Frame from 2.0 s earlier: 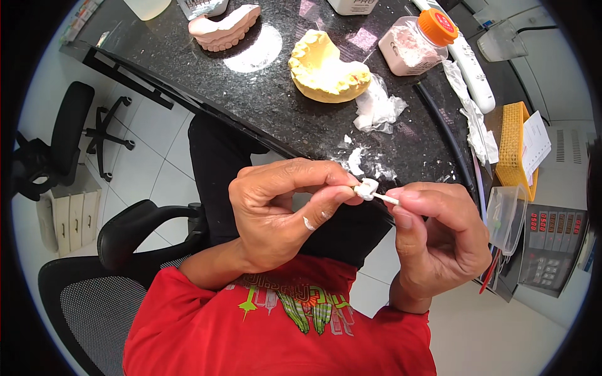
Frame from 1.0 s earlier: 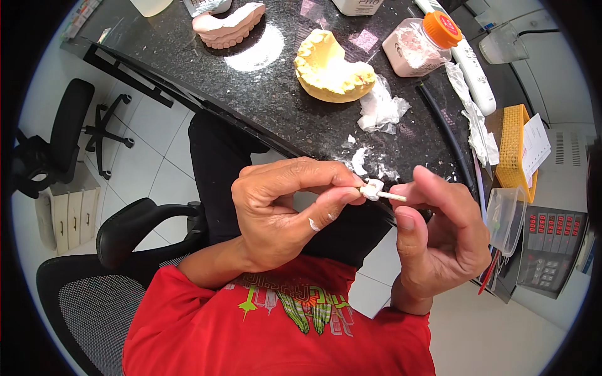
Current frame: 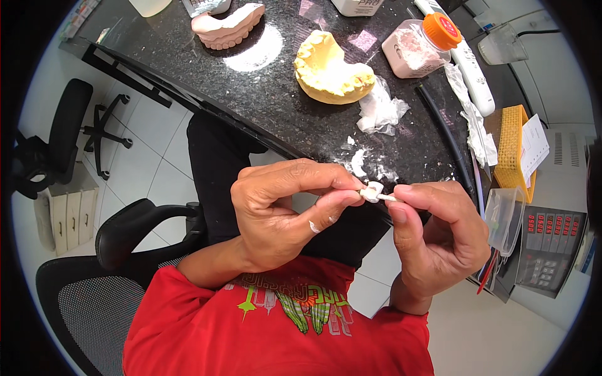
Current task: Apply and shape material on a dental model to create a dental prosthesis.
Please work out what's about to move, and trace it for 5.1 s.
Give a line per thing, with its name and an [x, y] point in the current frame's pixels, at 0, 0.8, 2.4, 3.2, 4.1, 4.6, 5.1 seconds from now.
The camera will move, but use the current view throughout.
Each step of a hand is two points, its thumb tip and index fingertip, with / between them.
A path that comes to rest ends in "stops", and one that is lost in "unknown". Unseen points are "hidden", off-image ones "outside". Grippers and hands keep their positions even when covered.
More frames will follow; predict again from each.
white dental crown on metal post: [372, 192] [358, 190] [268, 184] [286, 185] [339, 181] [338, 207] [350, 192]
small pale stick: [388, 197] [461, 171] [430, 110] stops
pink-purple spatula: [479, 189] hidden [530, 52] hidden [563, 202] [513, 51] [508, 90]
left hand: [352, 194]/[352, 184] [339, 191]/[346, 179] [256, 180]/[269, 180] [269, 179]/[284, 178] [330, 180]/[328, 174] [332, 203]/[331, 202] [338, 195]/[342, 186]
right hand: [386, 198]/[405, 188] [470, 173]/[472, 169] [544, 53]/[544, 56] unknown

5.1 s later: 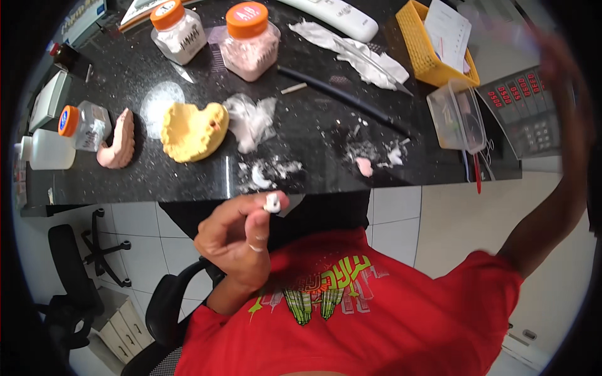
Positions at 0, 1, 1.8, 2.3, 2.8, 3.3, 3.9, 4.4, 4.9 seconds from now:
white dental crown on metal post: [272, 202] [324, 195] [332, 192] [341, 206] [342, 181] stops
pink-purple spatula: outside [387, 176] [504, 65] outside [394, 37] [396, 187] [394, 182] [391, 188] [386, 181]
left hand: [262, 212]/[264, 200] [305, 203]/[304, 194] [320, 200]/[316, 191] [327, 210]/[323, 202] [327, 190]/[323, 184] [325, 194]/[323, 187] [324, 192]/[322, 186] [320, 191]/[320, 187] [325, 191]/[324, 187]

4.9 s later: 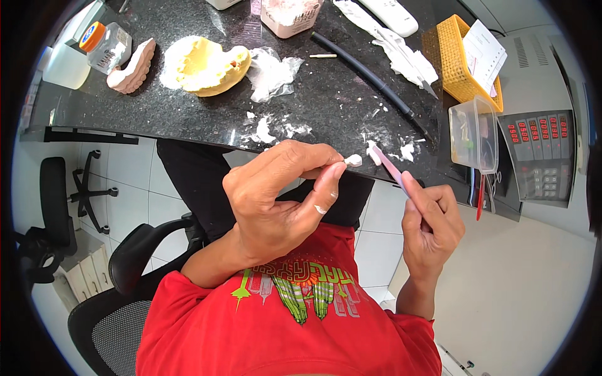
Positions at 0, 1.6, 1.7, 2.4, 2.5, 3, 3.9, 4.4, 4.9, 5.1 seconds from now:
white dental crown on metal post: [354, 161] [272, 173] [268, 170] [327, 149] [337, 149] [346, 146] [351, 148] [355, 149] [362, 149] [362, 149]
pink-purple spatula: [395, 173] [369, 55] stops
black brush: [373, 80] [432, 121] [412, 116] [452, 165] [452, 183] [445, 199] [444, 199] [440, 195] [415, 203] [412, 202]
left hand: [333, 164]/[333, 158] [263, 176]/[257, 173] [258, 174]/[251, 171] [301, 152]/[298, 148] [310, 150]/[308, 146] [322, 148]/[317, 143] [331, 153]/[322, 145] [329, 154]/[330, 148] [333, 157]/[334, 147] [333, 158]/[334, 148]
right hand: [410, 201]/[410, 175] [384, 93]/[387, 76] [365, 99]/[365, 79] [446, 159]/[437, 136] [435, 167]/[431, 148] [422, 183]/[436, 175] [424, 182]/[433, 180] [425, 204]/[438, 197] [401, 210]/[420, 203] [399, 209]/[416, 202]

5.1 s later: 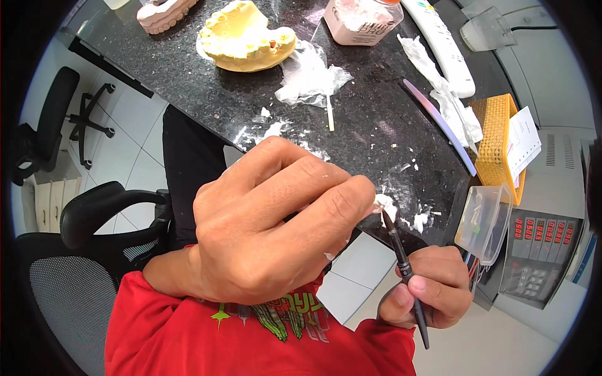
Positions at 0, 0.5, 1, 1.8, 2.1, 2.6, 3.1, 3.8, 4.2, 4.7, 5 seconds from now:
black brush: [406, 274] [406, 272] [406, 272] [447, 278] [441, 274] [440, 275] [445, 279] [410, 275] stops
right hand: [392, 278]/[415, 278] [391, 276]/[414, 276] [391, 277]/[416, 277] [424, 298]/[448, 285] [430, 270]/[443, 258] [430, 262]/[440, 257] [438, 286]/[453, 270] [394, 279]/[420, 276] [394, 294]/[420, 281] [394, 276]/[417, 274] [394, 278]/[417, 276]

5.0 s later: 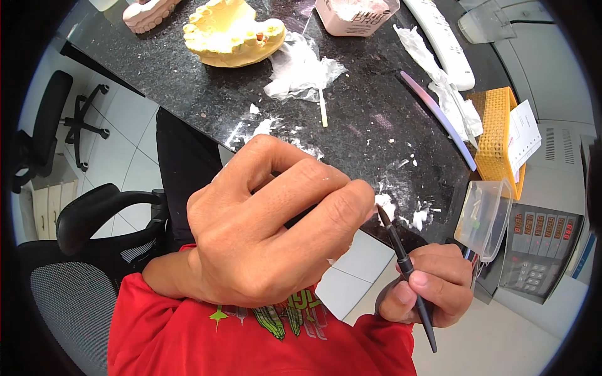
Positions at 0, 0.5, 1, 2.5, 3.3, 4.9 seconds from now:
black brush: [408, 273] [408, 275] [407, 272] [449, 274] [444, 276] hidden
right hand: [393, 277]/[417, 275] [392, 278]/[416, 277] [387, 290]/[417, 275] [451, 271]/[451, 257] [446, 282]/[451, 260] unknown

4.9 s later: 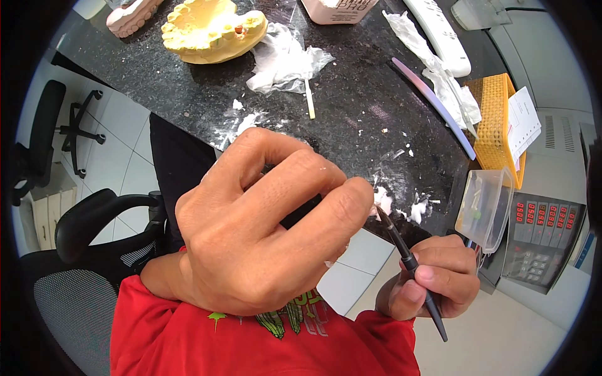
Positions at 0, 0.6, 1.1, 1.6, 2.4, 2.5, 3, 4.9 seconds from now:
white dental crown on metal post: [378, 199] [377, 199] [376, 200] [372, 200] [374, 182] [373, 180] [375, 183] hidden
black brush: hidden [413, 267] [414, 267] [447, 265] [438, 269] [436, 269] [424, 268] [410, 262]
left hand: [336, 205]/[342, 193] [337, 206]/[342, 193] [337, 206]/[342, 193] [337, 203]/[339, 194] [344, 184]/[347, 182] stops

